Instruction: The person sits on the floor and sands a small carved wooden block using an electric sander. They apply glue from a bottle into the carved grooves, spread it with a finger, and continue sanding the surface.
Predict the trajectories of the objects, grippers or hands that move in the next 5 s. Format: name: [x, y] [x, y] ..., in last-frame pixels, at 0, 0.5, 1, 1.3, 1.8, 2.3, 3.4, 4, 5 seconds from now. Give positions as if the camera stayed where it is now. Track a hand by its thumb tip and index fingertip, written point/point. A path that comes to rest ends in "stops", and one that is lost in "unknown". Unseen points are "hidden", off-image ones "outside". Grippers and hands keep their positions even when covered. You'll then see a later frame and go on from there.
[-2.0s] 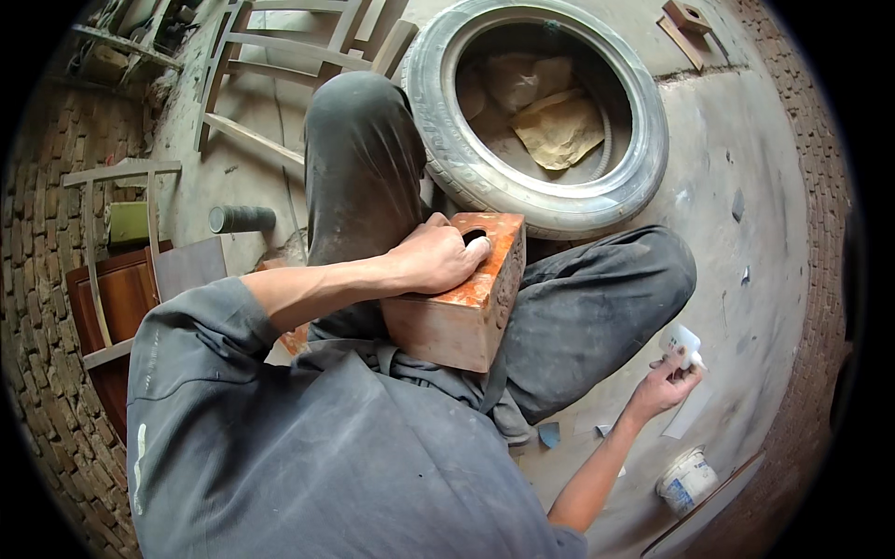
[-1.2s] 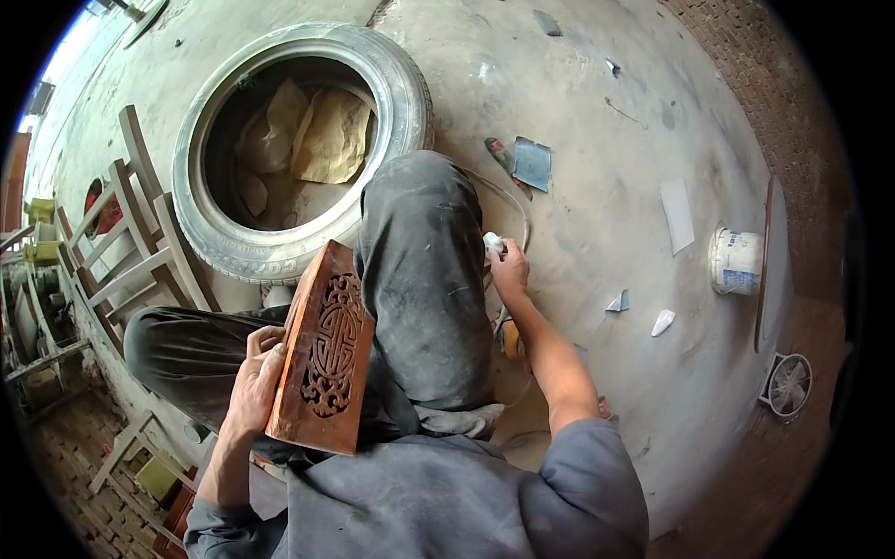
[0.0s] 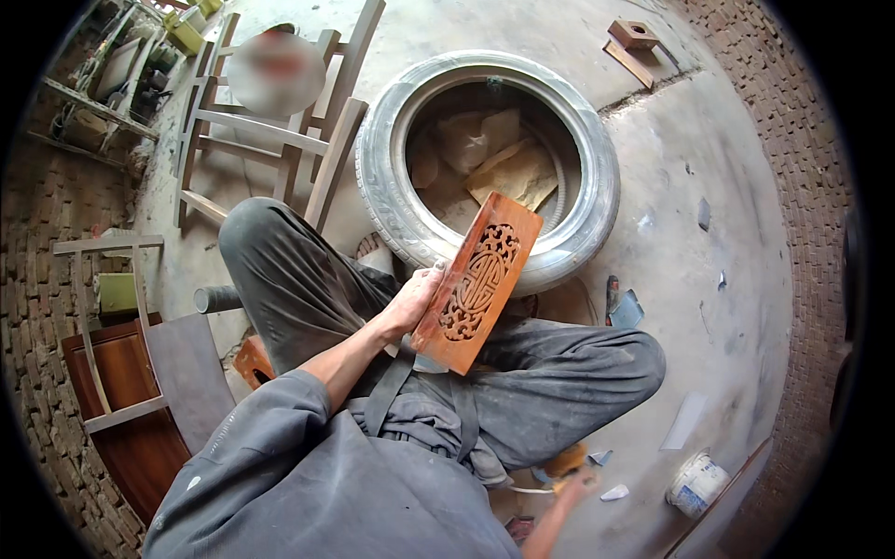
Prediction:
carved wooden box: [477, 284] [467, 274] [456, 298] [452, 305] [456, 297] [454, 295] [450, 304] stops
yellow electric sander: [564, 464] [684, 381] [517, 210] [485, 185] [527, 210] [521, 208] [445, 201] [470, 203] [473, 202]
left hand: [434, 264]/[455, 279] [452, 270]/[455, 277] [442, 282]/[447, 275] [441, 284]/[448, 273] [440, 280]/[448, 271] [439, 276]/[448, 270] [445, 277]/[458, 267] [447, 285]/[461, 271] [444, 294]/[457, 275]
right hand: [585, 462]/[589, 463] [705, 403]/[740, 377] [550, 217]/[560, 179] [516, 184]/[525, 156] [559, 216]/[567, 189] [552, 201]/[560, 183] [475, 192]/[481, 159] [494, 197]/[504, 169] [507, 194]/[511, 169]

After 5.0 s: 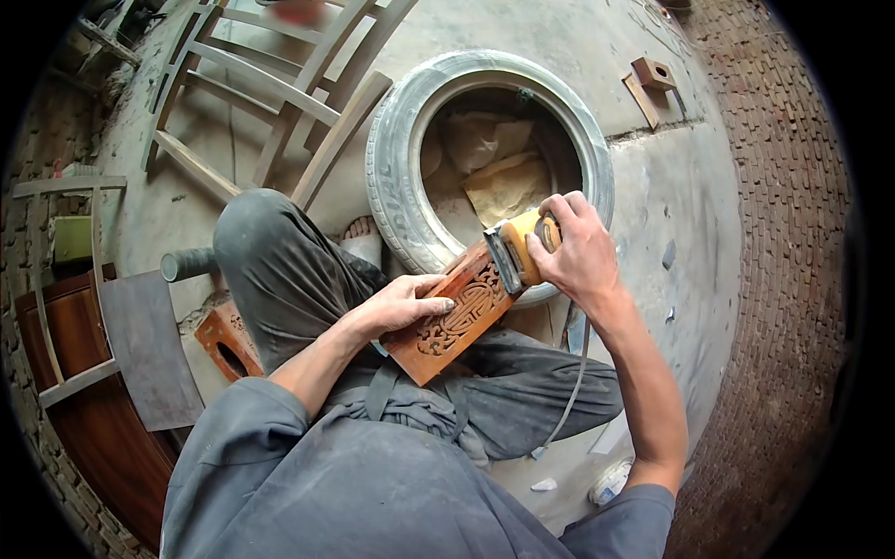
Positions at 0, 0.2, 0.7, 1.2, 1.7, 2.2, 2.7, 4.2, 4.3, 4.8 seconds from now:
yellow electric sander: [523, 249] [515, 254] [509, 260] [511, 256] [506, 257] [500, 261] [492, 280] [518, 255] [520, 251] [522, 259]
right hand: [537, 234]/[548, 213] [528, 243]/[540, 222] [516, 254]/[529, 232] [522, 248]/[534, 227] [517, 247]/[528, 225] [514, 247]/[526, 226] [507, 281]/[519, 259] [531, 243]/[541, 224] [533, 241]/[543, 222] [537, 255]/[546, 235]

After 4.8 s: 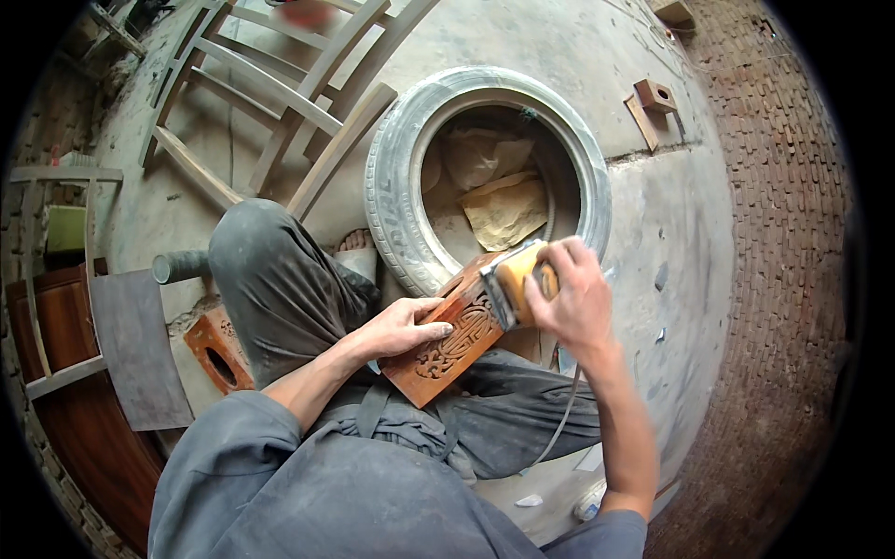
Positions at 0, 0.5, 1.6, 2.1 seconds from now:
yellow electric sander: [519, 282] [511, 310] [521, 315] [544, 305]
right hand: [534, 279]/[544, 260] [526, 312]/[537, 293] [534, 316]/[548, 302] [550, 307]/[563, 292]

